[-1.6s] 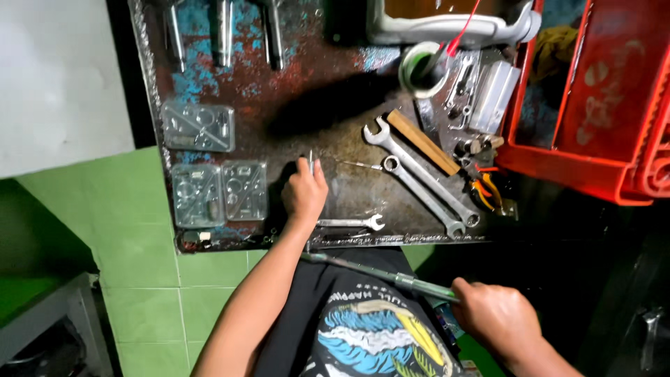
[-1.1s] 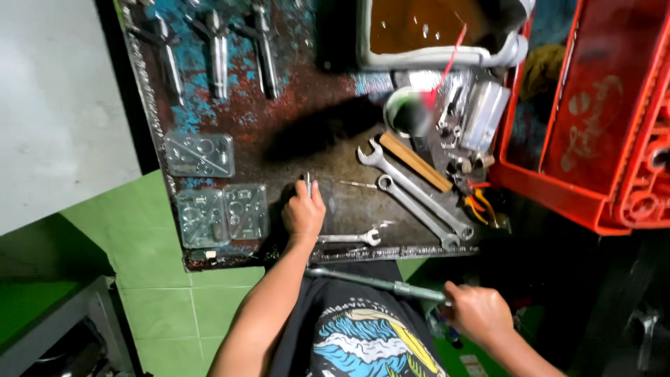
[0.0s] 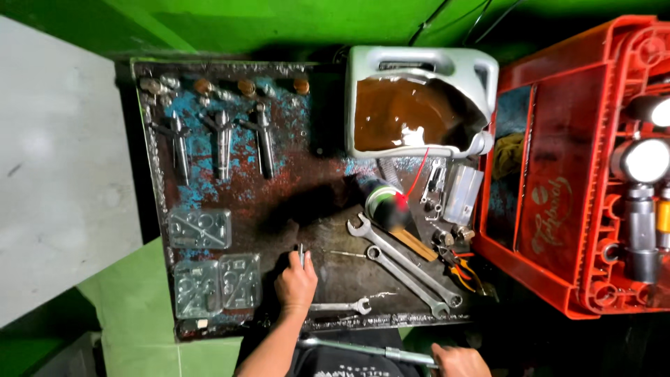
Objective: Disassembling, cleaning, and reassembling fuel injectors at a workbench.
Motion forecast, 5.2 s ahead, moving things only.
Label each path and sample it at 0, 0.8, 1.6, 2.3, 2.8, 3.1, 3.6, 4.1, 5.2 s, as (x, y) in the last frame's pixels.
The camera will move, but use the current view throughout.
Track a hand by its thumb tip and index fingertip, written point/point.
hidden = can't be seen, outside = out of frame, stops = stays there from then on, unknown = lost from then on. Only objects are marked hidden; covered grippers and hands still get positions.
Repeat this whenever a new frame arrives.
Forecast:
steel fuel injector: (301, 258) (298, 271) (326, 276) (313, 323) outside (245, 371) (268, 324) (271, 310) (273, 306)
green-handled ratchet torque wrench: (375, 352) (371, 349) (396, 348) (418, 261) (419, 283) stops
medium combination wrench: (335, 306) (335, 306) (355, 275) (349, 297) (305, 311) (291, 283) (299, 277) (317, 270) (316, 278)
left hand: (309, 255)/(299, 263) (309, 253)/(300, 257) (330, 247)/(321, 255) (322, 288)/(314, 291) (246, 336)/(278, 290) (274, 271)/(263, 250) (298, 259)/(295, 239) (299, 249)/(290, 230) (298, 252)/(290, 236)
right hand: (435, 371)/(439, 359) (424, 367)/(435, 353) (447, 369)/(447, 350) (449, 298)/(457, 289) (310, 301)/(300, 295) (296, 291)/(299, 280) (299, 278)/(304, 279) (360, 279)/(362, 267) (415, 260)/(425, 260)

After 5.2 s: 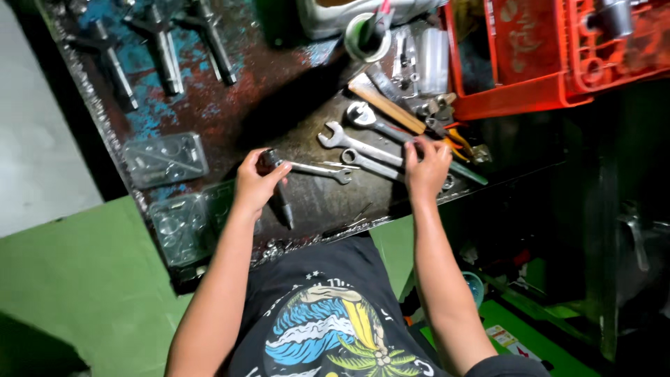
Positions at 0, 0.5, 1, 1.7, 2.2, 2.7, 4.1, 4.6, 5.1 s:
steel fuel injector: (281, 193) (277, 189) (278, 191) (285, 194) (310, 249) stops
medium combination wrench: (316, 170) (312, 168) (313, 170) (320, 172) (340, 220) stops
left hand: (289, 163)/(275, 151) (292, 163)/(276, 149) (292, 162)/(276, 149) (290, 164)/(272, 150) (192, 154)/(179, 147) (289, 219)/(286, 218) unknown
right hand: (408, 146)/(417, 142) (406, 130)/(408, 127) (384, 150)/(391, 131) (389, 134)/(398, 132) (321, 214)/(318, 199) (341, 222)/(336, 211) (576, 225)/(580, 226) unknown

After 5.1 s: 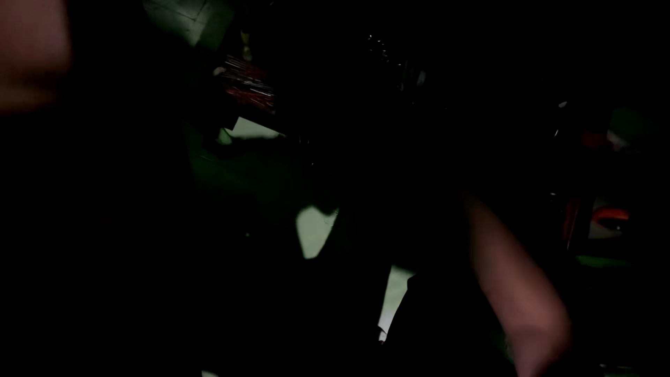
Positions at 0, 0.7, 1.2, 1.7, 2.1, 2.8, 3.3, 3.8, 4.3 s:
right hand: (439, 101)/(438, 92) (375, 114)/(386, 112) (439, 238)/(456, 231) unknown

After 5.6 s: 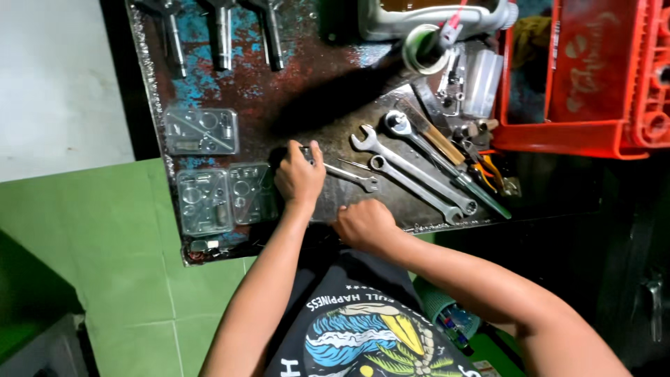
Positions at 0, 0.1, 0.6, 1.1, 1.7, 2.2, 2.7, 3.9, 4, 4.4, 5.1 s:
steel fuel injector: (307, 155) (306, 156) (305, 154) (308, 155) (309, 167) (305, 189) (305, 187) (309, 167) (309, 167) (309, 169) (304, 160)
small combination wrench: (331, 222) (330, 223) (331, 214) (328, 227) (342, 226) (342, 226) (342, 226) (342, 229) (344, 229) (343, 222) (345, 214)
large combination wrench: (417, 190) (417, 190) (417, 190) (417, 190) (408, 183) (458, 222) (451, 232) (445, 233) (447, 226) (436, 204) (405, 182)
left hand: (311, 146)/(301, 152) (313, 146)/(302, 152) (310, 146)/(301, 153) (312, 147)/(304, 154) (323, 169)/(284, 140) (305, 227)/(296, 195) (305, 226)/(299, 194) (318, 153)/(302, 159) (319, 154)/(303, 159) (318, 156)/(303, 162) (312, 167)/(301, 149)
right hand: (339, 220)/(349, 220) (338, 223)/(350, 217) (338, 217)/(352, 209) (340, 226)/(347, 226) (398, 198)/(404, 184) (430, 229)/(439, 225) (426, 241)/(425, 239) (455, 238)/(476, 226) (458, 236)/(475, 221) (446, 207)/(466, 196) (402, 198)/(414, 181)

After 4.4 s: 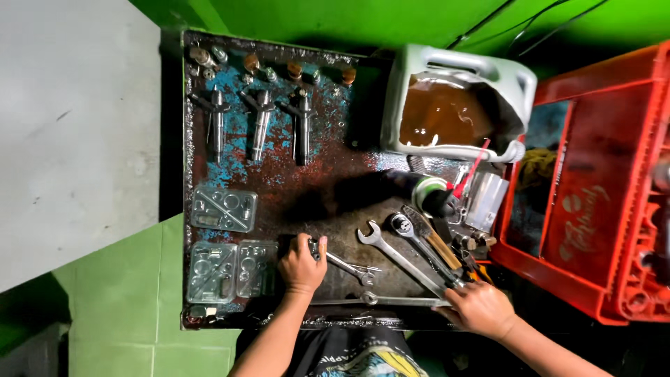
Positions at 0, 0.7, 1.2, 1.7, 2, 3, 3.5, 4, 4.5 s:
steel fuel injector: (313, 249) (310, 242) (317, 229) (330, 251) (328, 164) (333, 138) stops
medium combination wrench: (345, 266) (343, 275) (352, 278) (328, 253) (317, 301) stops
small combination wrench: (337, 302) (340, 297) (361, 304) (364, 310) stops
large combination wrench: (427, 303) (400, 278) (393, 286) stops
clear plastic parts case: (256, 268) (256, 268) (256, 268) (256, 268) (256, 268) (256, 268) (261, 264) (269, 265) (274, 263)
left hand: (323, 239)/(309, 241) (317, 250)/(309, 231) (323, 233)/(313, 220) (342, 245)/(331, 236) (289, 268)/(283, 252) (212, 293)/(206, 278) (259, 277)/(260, 237) (266, 273)/(271, 232) (272, 250)/(279, 231)
right hand: (437, 310)/(457, 301) (396, 292)/(409, 279) (358, 309)/(360, 300) (332, 275)/(336, 265) (318, 173)/(327, 175) (301, 212)/(306, 206) (290, 270)/(292, 262) (279, 275)/(282, 265) (280, 269)/(282, 262)

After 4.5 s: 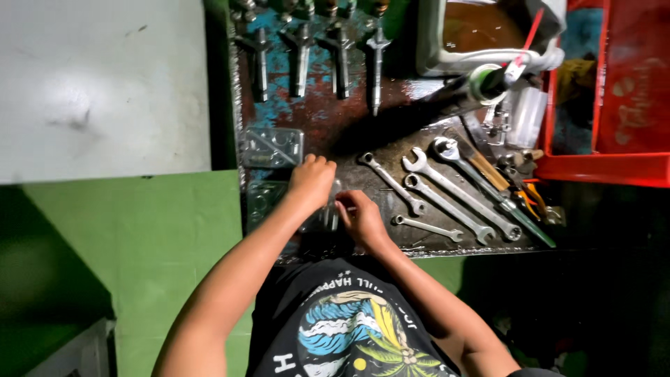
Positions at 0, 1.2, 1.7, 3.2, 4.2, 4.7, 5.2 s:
clear plastic parts case: (325, 209) (336, 215) (337, 223) (336, 219) (333, 219) (338, 215) (338, 212)
left hand: (323, 195)/(329, 175) (323, 211)/(321, 197) (330, 217)/(334, 205) (329, 198)/(333, 193) (325, 199)/(330, 195) (331, 193)/(332, 187) (326, 232)/(325, 190)
right hand: (337, 205)/(337, 198) (340, 218)/(343, 211) (342, 213)/(343, 208) (353, 214)/(353, 203) (349, 216)/(354, 207) (346, 215)/(351, 197) (345, 208)/(350, 197)

